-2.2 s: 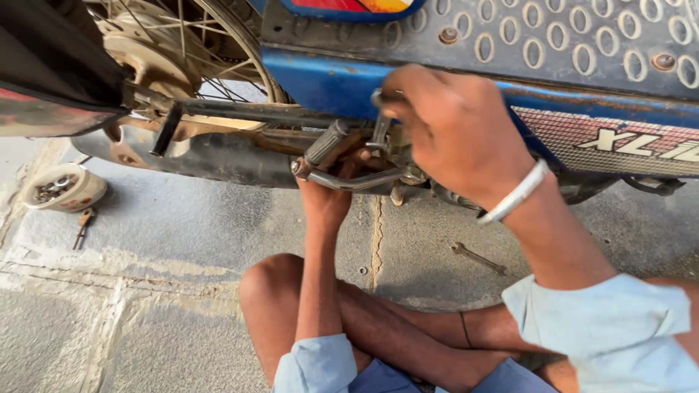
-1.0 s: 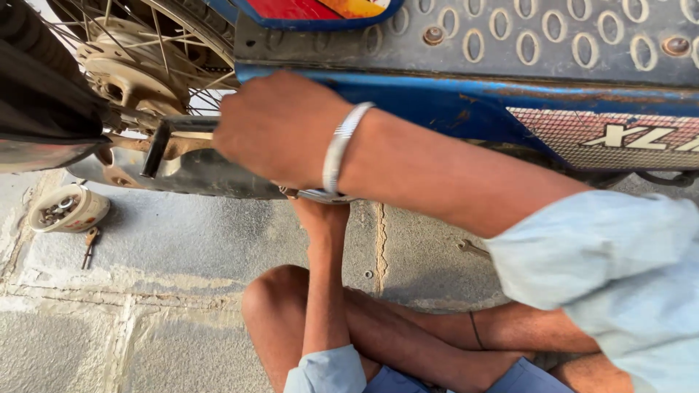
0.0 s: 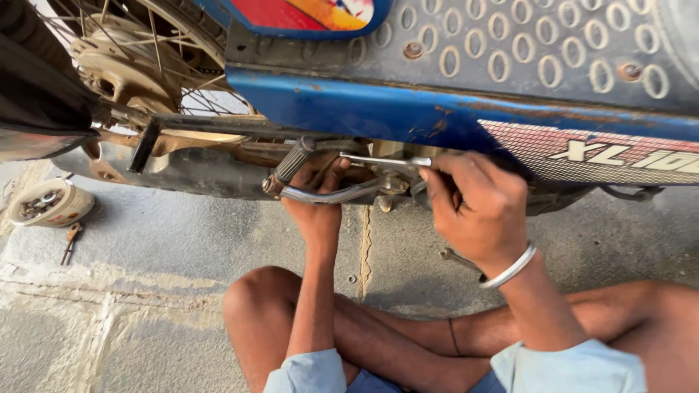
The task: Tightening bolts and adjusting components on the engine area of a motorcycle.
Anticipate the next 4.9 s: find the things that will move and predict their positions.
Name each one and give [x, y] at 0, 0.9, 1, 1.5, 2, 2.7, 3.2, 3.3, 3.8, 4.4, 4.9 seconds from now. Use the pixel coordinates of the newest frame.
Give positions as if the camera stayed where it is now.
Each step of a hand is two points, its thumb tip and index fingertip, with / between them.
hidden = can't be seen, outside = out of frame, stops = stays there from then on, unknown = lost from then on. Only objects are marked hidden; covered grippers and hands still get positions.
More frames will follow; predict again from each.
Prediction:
silver combination wrench: [388, 162] [406, 172] [413, 169] [354, 145] hidden hidden hidden hidden hidden [391, 187] [391, 184]
left hand: [342, 164]/[335, 155] [362, 158]/[359, 143] [362, 160]/[359, 146] [340, 165]/[335, 151] [327, 157]/[322, 146] [321, 177]/[313, 169] [337, 180]/[323, 168] [331, 179]/[324, 179] [337, 169]/[329, 158] [332, 173]/[337, 152] [342, 173]/[338, 151]
right hand: [423, 172]/[430, 163] [429, 198]/[446, 194] [435, 198]/[453, 193] [362, 120]/[376, 115] [278, 113]/[271, 102] [237, 150]/[249, 151] [240, 151]/[247, 154] [254, 139]/[260, 138] [297, 132]/[329, 123] [420, 214]/[435, 220] [413, 202]/[427, 198]

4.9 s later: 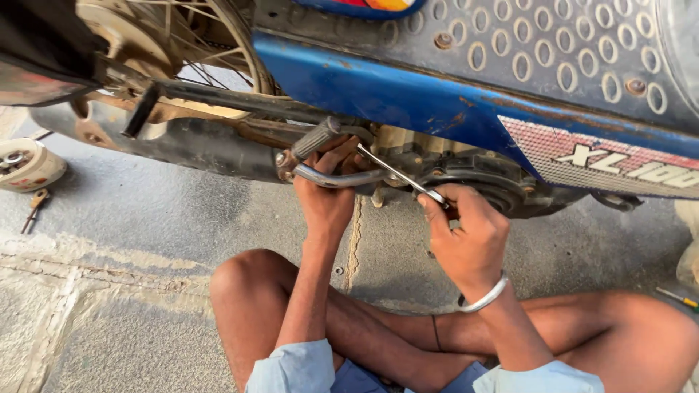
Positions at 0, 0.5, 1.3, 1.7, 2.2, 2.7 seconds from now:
left hand: [352, 162]/[352, 139] [353, 157]/[351, 136] [338, 168]/[338, 163] [340, 167]/[334, 163] [331, 165]/[331, 177] [341, 161]/[333, 169]
right hand: [424, 197]/[439, 194] [424, 198]/[434, 195] [265, 119]/[265, 116] [235, 125]/[235, 120] [244, 104]/[245, 102] [255, 116]/[262, 120]

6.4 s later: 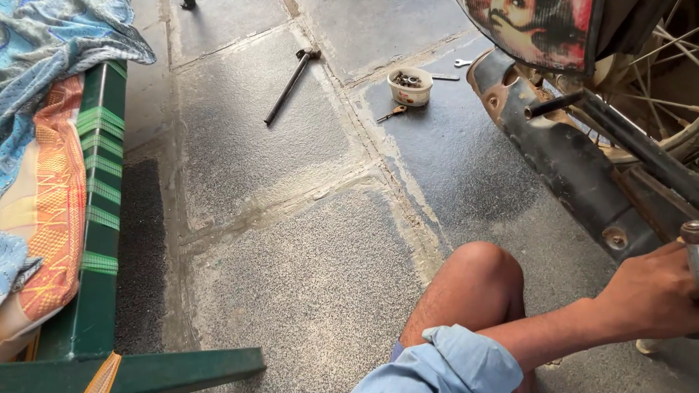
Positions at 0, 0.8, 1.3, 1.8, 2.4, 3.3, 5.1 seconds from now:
left hand: outside/[687, 296] outside outside outside outside outside/[688, 257] outside/[685, 292]

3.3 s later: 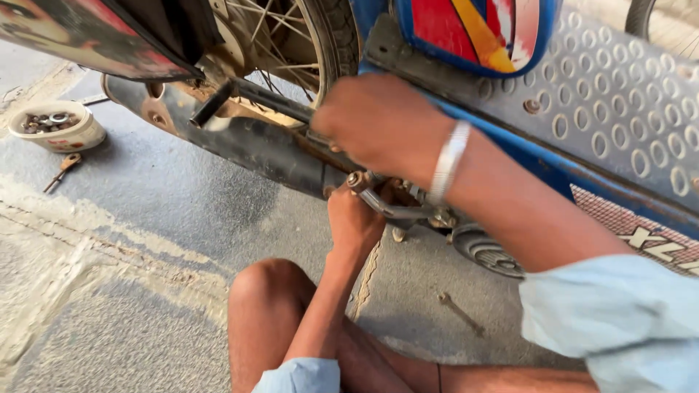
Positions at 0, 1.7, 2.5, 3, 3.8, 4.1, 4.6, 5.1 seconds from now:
silver combination wrench: hidden hidden [399, 172] [421, 188] [424, 203] [430, 203] [428, 184] [392, 151]
left hand: [389, 185]/[382, 183] [413, 194]/[400, 194] [401, 182]/[382, 167] [400, 185]/[382, 165] [397, 184]/[386, 159] [397, 188]/[387, 164] [390, 180]/[390, 163] [383, 172]/[381, 156]

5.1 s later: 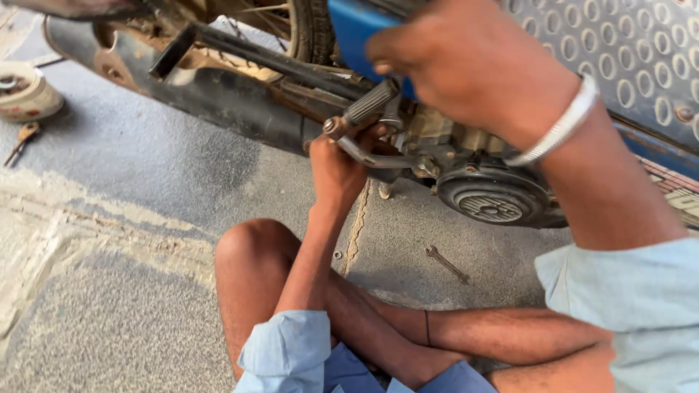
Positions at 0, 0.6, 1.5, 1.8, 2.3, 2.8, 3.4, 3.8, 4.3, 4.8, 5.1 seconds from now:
left hand: [380, 132]/[378, 113] [372, 155]/[365, 165] [397, 129]/[392, 131] [400, 133]/[392, 140] [405, 135]/[395, 142] [389, 125]/[388, 127] [392, 155]/[381, 158] [393, 150]/[388, 142] [389, 136]/[385, 142] [393, 148]/[386, 147] [395, 149]/[388, 140]
right hand: [405, 56]/[383, 51] [294, 86]/[299, 82] [346, 96]/[338, 98] [342, 105]/[333, 104] [345, 81]/[334, 75] [328, 97]/[318, 97] [330, 116]/[306, 107] [310, 108]/[293, 104] [308, 106]/[290, 109] [318, 128]/[305, 131] [315, 129]/[302, 119]

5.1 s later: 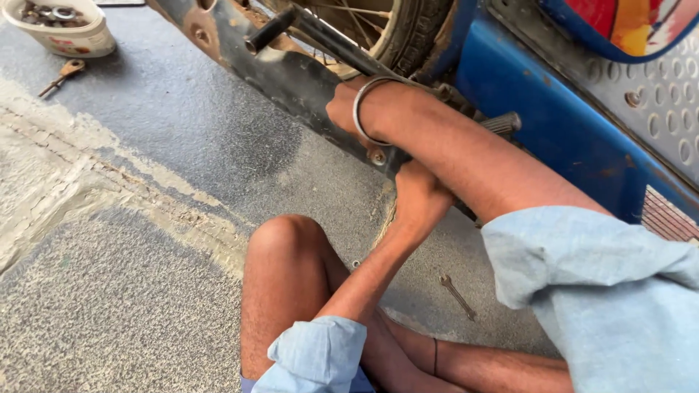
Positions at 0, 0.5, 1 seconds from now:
left hand: [455, 178]/[449, 167] [445, 176]/[442, 172] [424, 152]/[421, 141]
right hand: [380, 140]/[366, 126] [388, 117]/[373, 107] [388, 110]/[382, 95]

